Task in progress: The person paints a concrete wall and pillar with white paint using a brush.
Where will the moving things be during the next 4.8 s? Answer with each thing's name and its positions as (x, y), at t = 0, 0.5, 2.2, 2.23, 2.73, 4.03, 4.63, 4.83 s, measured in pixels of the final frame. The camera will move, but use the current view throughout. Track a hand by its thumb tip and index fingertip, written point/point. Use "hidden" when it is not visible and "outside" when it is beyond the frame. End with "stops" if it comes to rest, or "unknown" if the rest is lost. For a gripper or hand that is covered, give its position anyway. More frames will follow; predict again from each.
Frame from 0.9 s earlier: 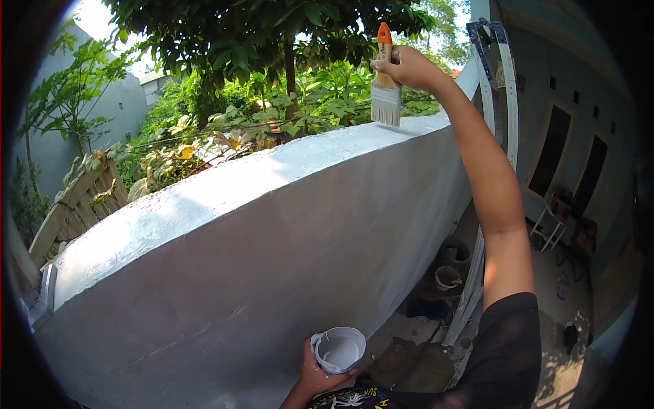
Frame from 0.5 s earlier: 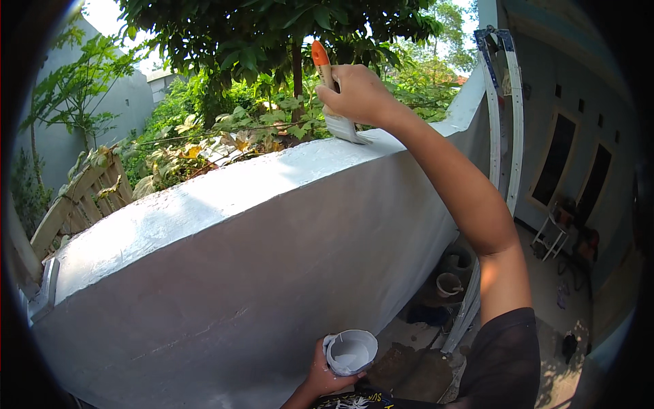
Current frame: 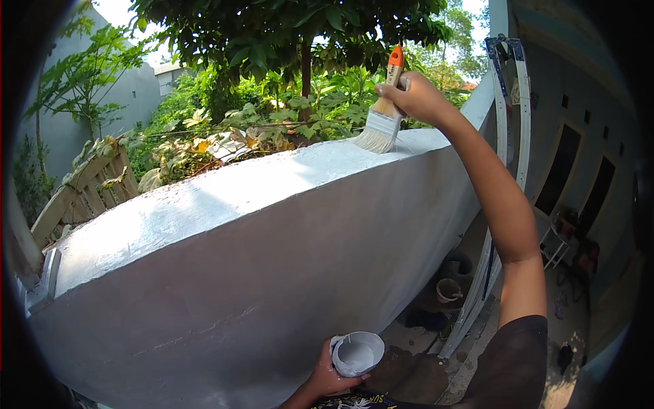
paintbrush with orange-tipped wooden handle: (387, 103) (334, 100) (353, 103) (353, 100) (369, 103) (383, 94) (373, 94) (350, 106)
small plastic cup of white paint: (358, 355) (350, 355) (343, 352) (344, 352) (350, 351) (344, 348) (350, 352) (346, 354)
left hand: (369, 376)/(344, 339) (362, 376)/(335, 339) (356, 373)/(331, 335) (357, 373)/(331, 335) (361, 373)/(338, 334) (354, 371)/(331, 334) (360, 375)/(337, 337) (358, 377)/(333, 339)
right hand: (375, 86)/(386, 97) (323, 79)/(337, 81) (345, 73)/(355, 78) (346, 73)/(356, 77) (355, 77)/(366, 82) (378, 59)/(382, 67) (369, 53)/(368, 66) (345, 77)/(355, 84)

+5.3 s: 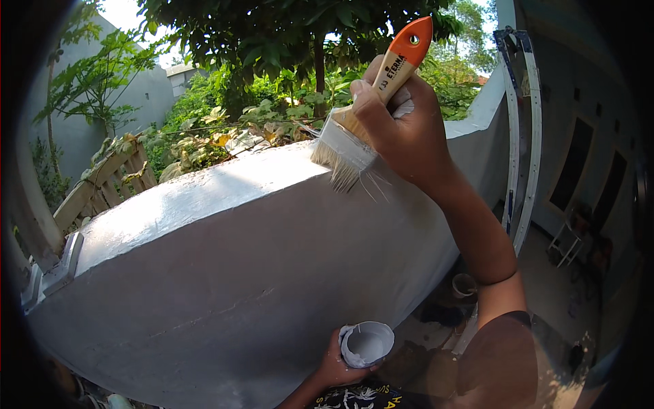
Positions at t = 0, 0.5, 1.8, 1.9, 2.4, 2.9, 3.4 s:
paintbrush with orange-tipped wooden handle: (366, 112) (388, 97) (431, 104) (431, 106) (418, 96) (443, 84) (478, 265)
small plastic cup of white paint: (367, 345) (370, 347) (393, 339) (391, 334) (418, 314) (429, 303) (425, 310)
left hand: (376, 367)/(351, 328) (379, 369)/(356, 331) (405, 359)/(382, 324) (405, 353)/(379, 321) (431, 331)/(405, 303) (443, 318)/(416, 295) (440, 326)/(412, 301)
right hand: (365, 77)/(370, 84) (367, 78)/(375, 89) (420, 98)/(425, 96) (419, 106)/(422, 101) (411, 89)/(415, 92) (444, 73)/(441, 73) (481, 247)/(478, 250)

